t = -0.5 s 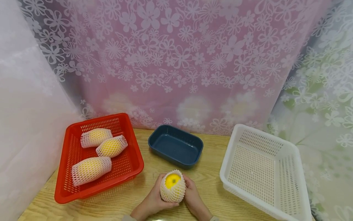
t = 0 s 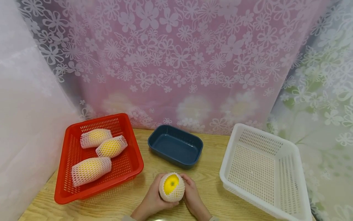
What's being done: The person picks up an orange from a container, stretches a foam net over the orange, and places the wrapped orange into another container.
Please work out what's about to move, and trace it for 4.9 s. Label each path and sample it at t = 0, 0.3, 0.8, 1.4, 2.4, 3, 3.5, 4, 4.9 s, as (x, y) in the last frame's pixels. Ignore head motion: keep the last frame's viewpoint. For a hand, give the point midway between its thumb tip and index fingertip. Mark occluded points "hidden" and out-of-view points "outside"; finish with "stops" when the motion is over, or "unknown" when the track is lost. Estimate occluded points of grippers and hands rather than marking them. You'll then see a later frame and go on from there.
yellow fruit in white foam net: (172, 187) (170, 186) (172, 186) (172, 186) (171, 187) (167, 182) (168, 183) (171, 181) (172, 179)
left hand: (178, 187) (177, 184) (178, 187) (179, 187) (179, 188) (171, 177) (171, 180) (167, 175) (169, 174)

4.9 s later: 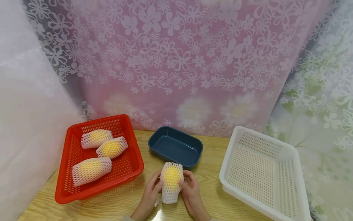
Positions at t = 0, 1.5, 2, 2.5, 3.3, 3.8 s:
yellow fruit in white foam net: (172, 180) (146, 184) (116, 164) (114, 165) (119, 168) (121, 169)
left hand: (168, 175) (154, 178) (123, 163) (122, 164) (127, 167) (128, 168)
right hand: (183, 176) (171, 166) (150, 158) (144, 158) stops

